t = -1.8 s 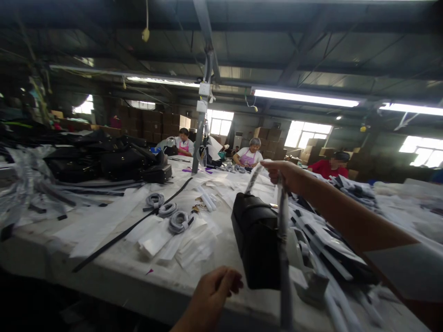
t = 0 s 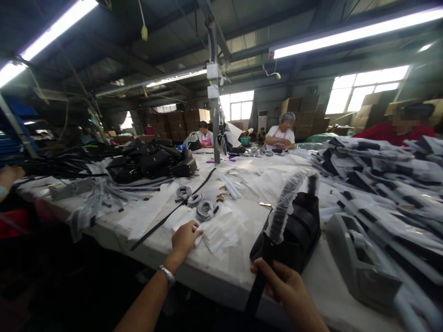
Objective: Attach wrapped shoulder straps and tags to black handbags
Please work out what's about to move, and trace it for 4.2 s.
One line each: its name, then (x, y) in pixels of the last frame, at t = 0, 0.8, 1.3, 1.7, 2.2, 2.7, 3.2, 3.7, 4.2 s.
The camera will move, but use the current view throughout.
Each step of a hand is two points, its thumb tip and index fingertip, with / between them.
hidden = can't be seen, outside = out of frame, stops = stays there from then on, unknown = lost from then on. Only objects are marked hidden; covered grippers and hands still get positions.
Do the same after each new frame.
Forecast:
translucent plastic sleeve: hidden (228, 234) (237, 272) (235, 293) outside outside outside (259, 273) (254, 274)
left hand: (201, 231)/(199, 229) (229, 240)/(228, 240) (237, 273)/(231, 257) (252, 258)/(253, 261) (230, 298)/(226, 300) (228, 298)/(225, 301) (235, 282)/(239, 292) (265, 244)/(267, 246) (258, 254)/(259, 259)
right hand: (258, 259)/(251, 270) (259, 260)/(251, 270) (257, 259)/(247, 266) (255, 260)/(256, 280) (265, 253)/(255, 252) (261, 254)/(252, 252) (255, 256)/(248, 258) (271, 259)/(266, 260) (263, 252)/(265, 260)

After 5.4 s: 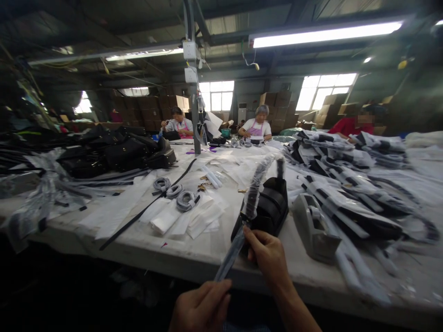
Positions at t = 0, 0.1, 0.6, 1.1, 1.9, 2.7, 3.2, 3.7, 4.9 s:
black handbag: (264, 210) (265, 212) (267, 220) (266, 217) (264, 219) (262, 216) (262, 216) (265, 217) (262, 215)
translucent plastic sleeve: (230, 257) (231, 258) (239, 239) (241, 235) (242, 238) (236, 245) (240, 246) stops
left hand: (222, 294)/(233, 281) (218, 266)/(224, 256) (244, 241)/(238, 238) (246, 241)/(238, 239) (246, 242)/(240, 239) (244, 244)/(243, 242) (241, 242)/(243, 249) (245, 245)/(242, 258) (240, 242)/(242, 253)
right hand: (244, 228)/(244, 246) (244, 228)/(244, 246) (304, 228)/(300, 227) (332, 220)/(326, 223) (327, 244)/(330, 248) (242, 234)/(246, 250) (249, 245)/(247, 248) (246, 243)/(243, 247) (250, 238)/(234, 239)

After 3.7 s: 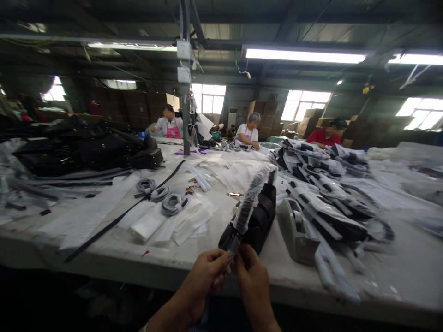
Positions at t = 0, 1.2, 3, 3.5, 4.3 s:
black handbag: (253, 221) (251, 220) (247, 234) (250, 218) (261, 220)
coiled wrapped shoulder strap: (172, 204) (172, 204) (172, 204) (169, 191) hidden
left hand: (233, 252)/(230, 265) (228, 248)/(230, 260) (198, 204)/(200, 202) (182, 197)/(181, 197) (261, 193)/(263, 188)
right hand: (234, 249)/(231, 253) (238, 244)/(222, 245) (274, 195)/(263, 197) (259, 197)/(254, 190) (258, 197)/(262, 181)

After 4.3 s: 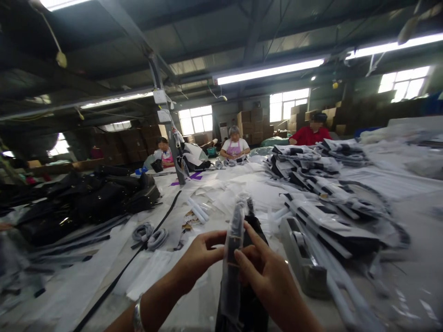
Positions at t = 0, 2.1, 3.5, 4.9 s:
black handbag: (244, 277) (228, 249) (231, 259) (255, 273)
coiled wrapped shoulder strap: hidden (210, 219) (221, 217) (254, 221)
small paper tag: hidden hidden (239, 211) (255, 229)
left hand: (237, 246)/(242, 233) (207, 223)/(200, 212) (219, 216)/(217, 213) (249, 218)/(249, 215)
right hand: (236, 249)/(243, 221) (252, 237)/(252, 235) (241, 215)/(242, 212) (260, 230)/(256, 234)

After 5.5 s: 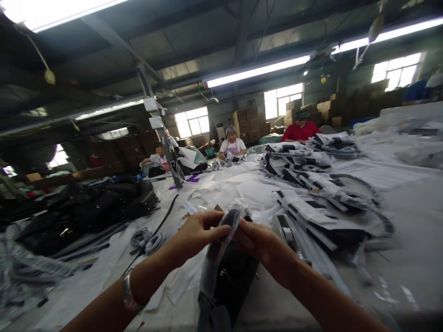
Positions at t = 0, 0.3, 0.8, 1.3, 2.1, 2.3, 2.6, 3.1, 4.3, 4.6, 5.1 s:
black handbag: (230, 277) (225, 282) (222, 279) (225, 277) (231, 286) (230, 294) (237, 300) (243, 290) (238, 267) (238, 266) (235, 270)
coiled wrapped shoulder strap: (230, 224) (235, 217) (235, 217) (236, 217) (245, 220) (244, 223) (246, 223) (246, 221) (245, 216) stops
small paper tag: (225, 226) (218, 224) (220, 221) (219, 223) (232, 233) (230, 233) (230, 233) hidden (231, 234) stops
left hand: (233, 229)/(237, 218) (234, 230)/(235, 220) (235, 229)/(234, 224) (233, 232)/(232, 227) (234, 238)/(237, 229) (231, 238)/(233, 227) (230, 245)/(232, 223) (233, 255)/(231, 225) (233, 236)/(229, 228) (233, 236)/(229, 229) (233, 239)/(234, 231)
right hand: (240, 221)/(227, 225) (233, 220)/(226, 222) (238, 223)/(230, 227) (242, 236)/(235, 225) (236, 236)/(240, 233) (232, 240)/(237, 242) (230, 240)/(236, 240) (233, 238)/(235, 234) (302, 244)/(298, 245) (305, 266)/(304, 269) (261, 258)/(261, 267)

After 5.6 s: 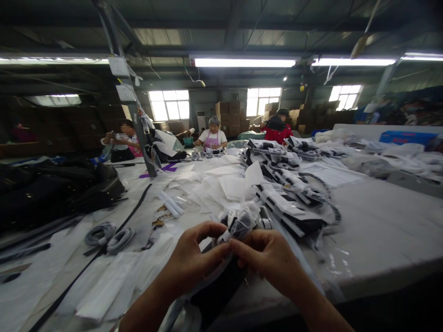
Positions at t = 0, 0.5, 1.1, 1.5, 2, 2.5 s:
black handbag: (220, 288) (224, 288) (230, 285) (221, 276) (207, 254) (209, 258)
coiled wrapped shoulder strap: (242, 219) (246, 226) (246, 216) (230, 203) (203, 189) (208, 188)
small paper tag: (226, 238) (234, 244) (231, 233) (229, 225) (209, 188) (221, 186)
left hand: (231, 244)/(229, 233) (237, 251)/(235, 242) (237, 238)/(232, 230) (186, 218)/(192, 214) (201, 257)/(204, 243) (190, 244)/(194, 234)
right hand: (229, 241)/(237, 260) (235, 248)/(242, 257) (242, 233)/(239, 218) (233, 208)/(231, 199) (209, 180)/(211, 183) (219, 175)/(215, 178)

